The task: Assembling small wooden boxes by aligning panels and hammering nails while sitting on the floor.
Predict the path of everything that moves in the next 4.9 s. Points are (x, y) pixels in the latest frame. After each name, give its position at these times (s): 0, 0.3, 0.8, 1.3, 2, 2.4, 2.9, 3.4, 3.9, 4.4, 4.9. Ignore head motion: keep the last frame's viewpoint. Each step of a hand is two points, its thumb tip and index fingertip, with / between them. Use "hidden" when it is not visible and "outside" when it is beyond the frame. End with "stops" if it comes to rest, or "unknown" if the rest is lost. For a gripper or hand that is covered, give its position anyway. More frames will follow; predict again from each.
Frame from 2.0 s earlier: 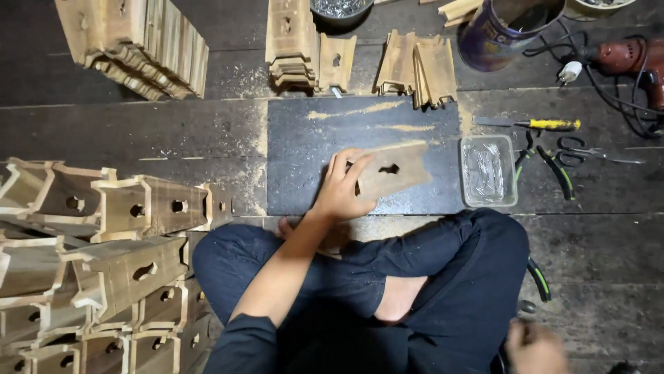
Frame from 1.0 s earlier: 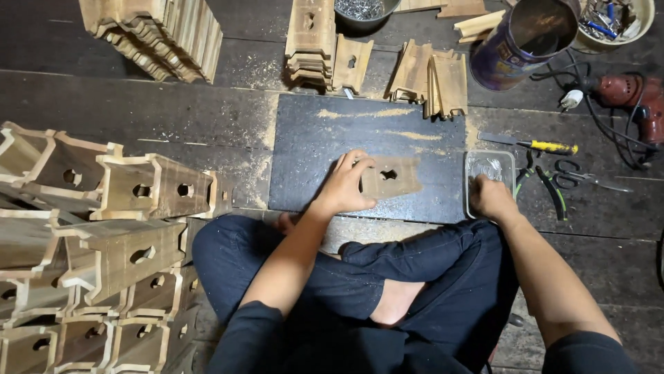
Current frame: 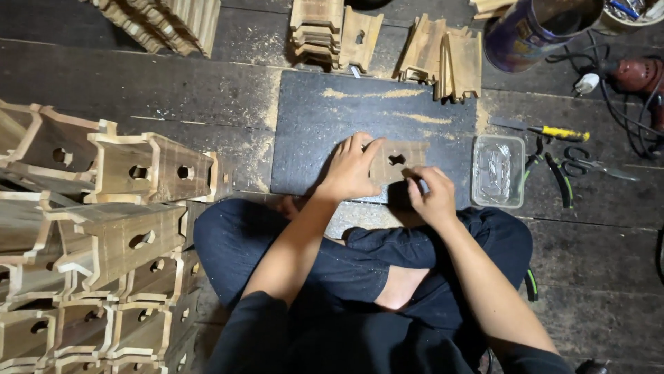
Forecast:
claw hammer with red handle: hidden hidden hidden hidden (525, 308) (541, 311) (418, 193) (451, 182) (415, 190) (443, 188) (415, 192)
left hand: (376, 191)/(383, 142) (376, 191)/(383, 142) (376, 191)/(383, 143) (376, 192)/(383, 143) (395, 191)/(400, 166) (393, 184)/(402, 173) (394, 183)/(386, 182) stops
right hand: (409, 178)/(409, 171) (419, 176)/(410, 170) (405, 177)/(405, 177) (403, 179)/(405, 180) (524, 293)/(549, 278) (536, 317)/(543, 330) (427, 217)/(428, 202) (454, 212)/(459, 193) (423, 212)/(423, 200) (450, 217)/(454, 198) (423, 212)/(420, 203)

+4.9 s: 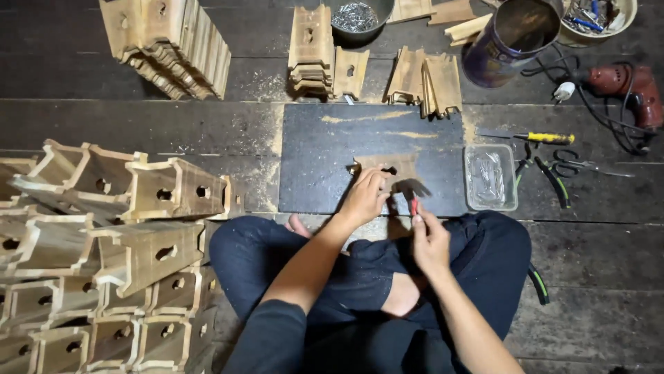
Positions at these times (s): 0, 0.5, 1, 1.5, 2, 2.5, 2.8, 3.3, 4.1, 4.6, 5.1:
small wooden box with keyhole cutouts: (386, 171) (365, 173) (382, 158) (392, 167) (395, 169) (397, 168) (396, 169) (400, 170) stops
claw hammer with red handle: (413, 203) (565, 307) (533, 327) (503, 345) stops
left hand: (390, 194)/(382, 188) (354, 185)/(339, 163) (374, 192)/(357, 156) (368, 190)/(378, 161) (377, 194)/(378, 165) (380, 201)/(379, 165) (377, 196)/(380, 167) (380, 194)/(384, 166) stops
right hand: (418, 217)/(414, 209) (578, 303)/(583, 288) (565, 268)/(572, 264) (505, 200)/(504, 197) (492, 199)/(495, 190) (490, 202)/(494, 194) (495, 200)/(491, 188) (499, 165)/(498, 167) (389, 183)/(388, 184) (394, 185)/(397, 186) (391, 184)/(389, 187)

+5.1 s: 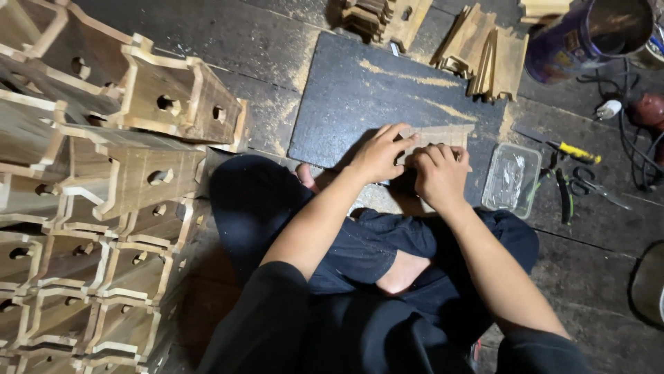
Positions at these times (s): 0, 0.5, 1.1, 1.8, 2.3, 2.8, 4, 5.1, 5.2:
claw hammer with red handle: (476, 351) (476, 351) (476, 351) (476, 351) (475, 342) (534, 260) (457, 179) (488, 227) (523, 262)
left hand: (401, 170)/(416, 141) (402, 171)/(416, 142) (405, 171)/(415, 146) (403, 168)/(415, 142) (405, 167)/(416, 141) (405, 166)/(414, 141) (403, 170)/(412, 140) (407, 165)/(412, 139) (418, 172)/(420, 121)
right hand: (420, 160)/(417, 163) (419, 172)/(418, 130) (419, 172)/(423, 142) (535, 295)/(567, 300) (463, 342)/(475, 334) (513, 265)/(529, 238) (456, 207)/(458, 191) (485, 245)/(487, 229) (517, 278)/(524, 265)

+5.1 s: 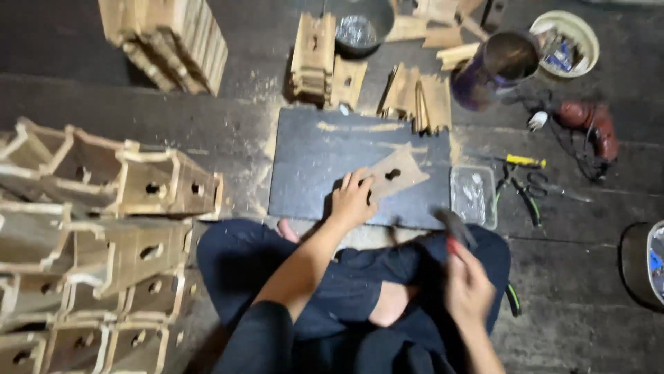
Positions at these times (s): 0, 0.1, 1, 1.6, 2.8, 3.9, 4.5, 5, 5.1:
small wooden box with keyhole cutouts: (391, 175) (391, 174) (379, 177) (384, 182) (379, 189) (381, 188) stops
claw hammer with red handle: (453, 242) (494, 268) (491, 334) (491, 334) hidden hidden (492, 343) (490, 242) (437, 224)
left hand: (375, 202)/(374, 180) (386, 207)/(376, 163) (383, 196)/(363, 178) (382, 205)/(368, 173) (365, 212)/(354, 184) (367, 214)/(356, 182) (385, 207)/(390, 201) stops
right hand: (456, 259)/(454, 245) (494, 285)/(497, 271) (468, 206)/(473, 201) (466, 201)/(469, 200) (392, 202)/(393, 200) (393, 205)/(391, 204) (478, 356)/(486, 346) (478, 260)/(498, 242) (434, 244)/(443, 225)

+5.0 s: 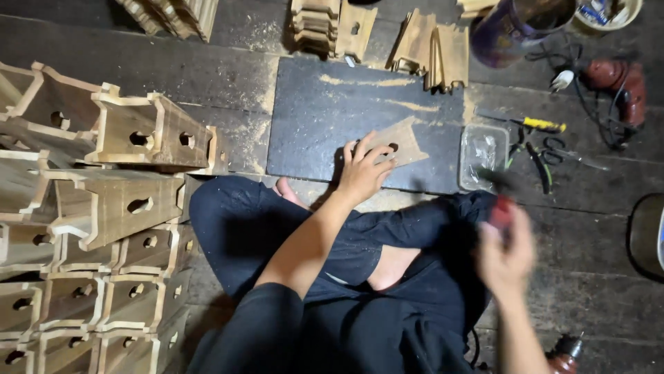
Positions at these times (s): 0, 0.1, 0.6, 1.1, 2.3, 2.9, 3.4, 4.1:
small wooden box with keyhole cutouts: (392, 148) (390, 146) (391, 146) (390, 148) (388, 144) (384, 143) (409, 161) (386, 150)
claw hammer with red handle: (501, 206) (446, 184) (419, 180) (435, 179) (429, 184) (491, 213) (494, 294) hidden
left hand: (391, 171)/(395, 165) (390, 168)/(396, 163) (388, 167)/(391, 165) (385, 169)/(385, 165) (384, 169)/(382, 163) (386, 167)/(384, 147) (374, 166)/(403, 132) (369, 166)/(371, 143)
right hand: (485, 225)/(508, 207) (439, 207)/(450, 187) (417, 204)/(423, 182) (426, 204)/(436, 183) (421, 206)/(427, 191) (475, 229)/(489, 213) (478, 310)/(494, 292) (388, 180)/(403, 127)

